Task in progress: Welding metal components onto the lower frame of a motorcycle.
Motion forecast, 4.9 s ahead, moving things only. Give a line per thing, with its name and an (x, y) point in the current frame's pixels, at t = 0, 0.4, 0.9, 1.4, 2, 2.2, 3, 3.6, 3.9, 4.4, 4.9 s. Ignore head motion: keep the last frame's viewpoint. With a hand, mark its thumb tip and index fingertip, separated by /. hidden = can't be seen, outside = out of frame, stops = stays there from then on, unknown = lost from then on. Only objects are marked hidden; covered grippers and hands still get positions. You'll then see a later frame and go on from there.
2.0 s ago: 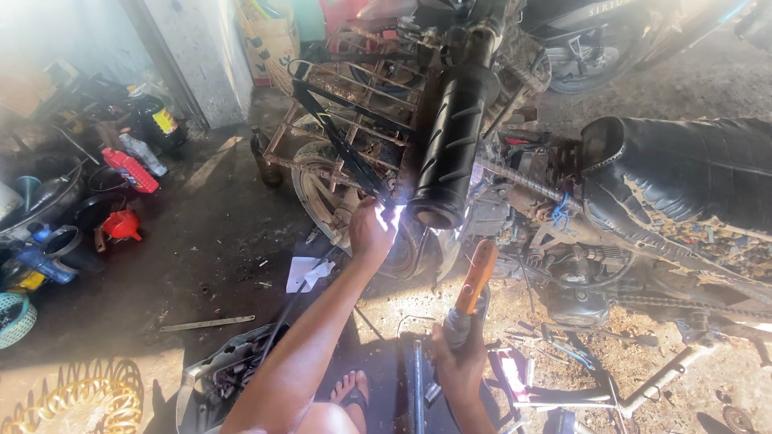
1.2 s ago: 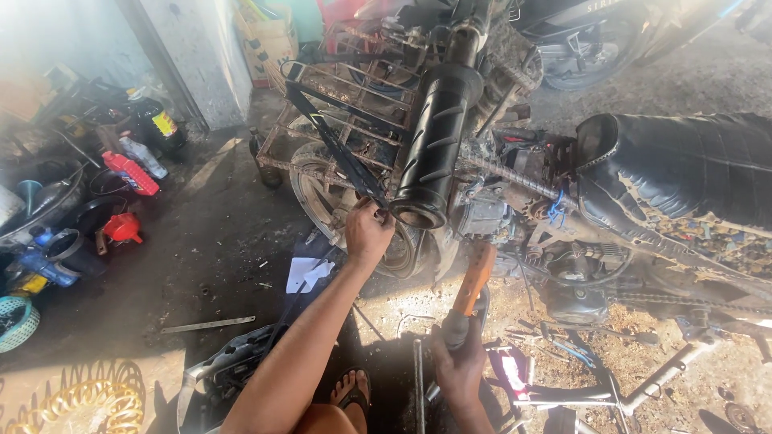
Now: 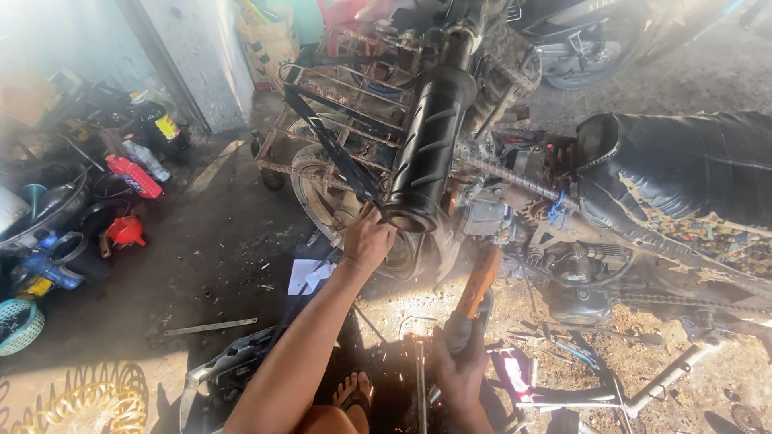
orange welding electrode holder: (470, 299) (471, 300) (471, 300) (467, 296) (467, 294) (467, 293) (466, 293) (467, 293) (464, 292) (463, 290) (458, 289)
right hand: (439, 335)/(464, 314) (442, 344)/(460, 322) (440, 346)/(458, 320) (435, 337)/(455, 315) (437, 339)/(454, 318) (434, 335)/(451, 320) (434, 324)/(448, 316) stops

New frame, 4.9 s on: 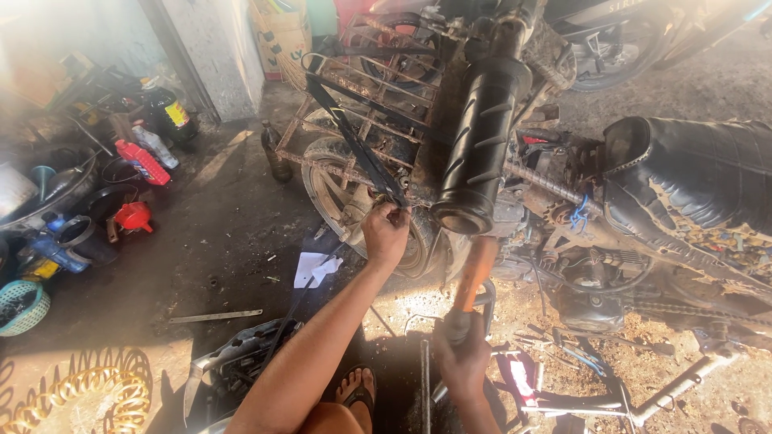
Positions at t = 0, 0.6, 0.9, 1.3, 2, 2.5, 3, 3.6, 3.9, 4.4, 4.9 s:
orange welding electrode holder: (468, 292) (475, 302) (494, 314) (484, 318) (472, 299) (469, 297) (469, 298) (472, 300) (473, 297) (475, 297) (469, 293)
right hand: (444, 333)/(459, 315) (449, 341)/(480, 323) (454, 349)/(481, 328) (447, 355)/(481, 327) (440, 336)/(460, 322) (437, 332)/(458, 319) (437, 331)/(458, 315) (439, 336)/(459, 324) (440, 334)/(460, 323) (440, 337)/(461, 319) (435, 329)/(457, 316)

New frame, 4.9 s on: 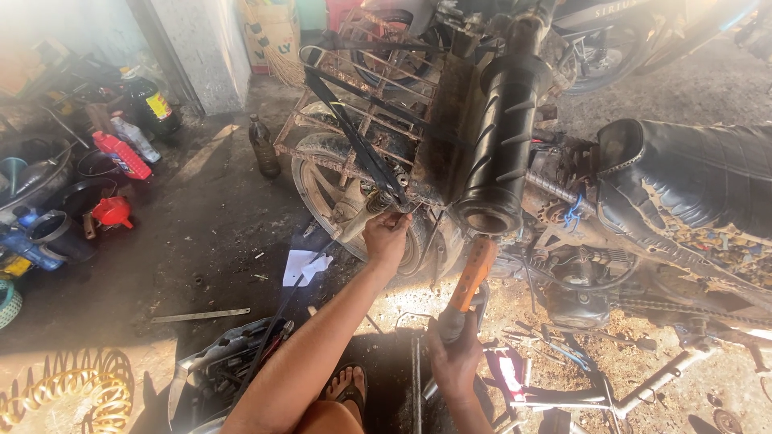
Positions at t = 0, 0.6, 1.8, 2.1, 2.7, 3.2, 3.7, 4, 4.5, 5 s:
short thin metal rod: (413, 211) (414, 211) (413, 211) (413, 213) (409, 212) (406, 211) (404, 210) (404, 210) (399, 217) (394, 225)
left hand: (410, 217)/(409, 219) (410, 217)/(409, 218) (410, 216)/(408, 217) (411, 218)/(410, 216) (406, 223)/(406, 216) (405, 217)/(400, 215) (404, 218)/(401, 217) (403, 217)/(400, 217) (396, 219)/(389, 206) (392, 218)/(389, 216)

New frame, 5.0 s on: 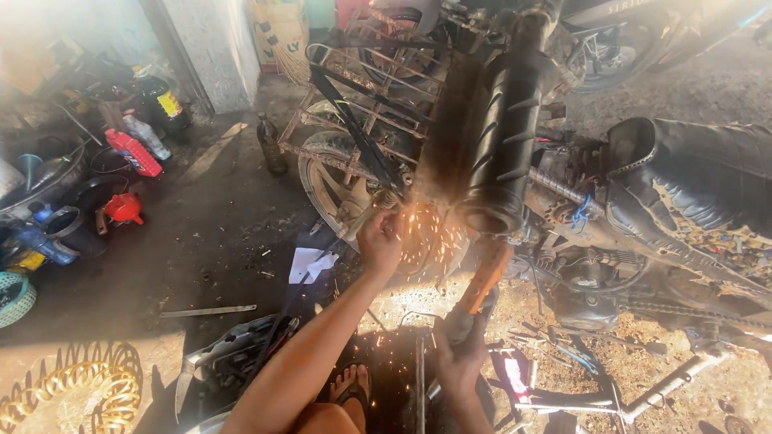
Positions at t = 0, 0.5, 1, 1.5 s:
orange welding electrode holder: (475, 293) (500, 325) (533, 353) (580, 392)
short thin metal rod: (399, 224) (394, 231) (409, 273) (441, 365)
left hand: (397, 217)/(394, 215) (394, 235)/(393, 233) (409, 275)/(408, 270) (430, 372)/(429, 370)
right hand: (440, 325)/(467, 305) (460, 361)/(486, 338) (496, 383)/(525, 359) (548, 429)/(564, 395)

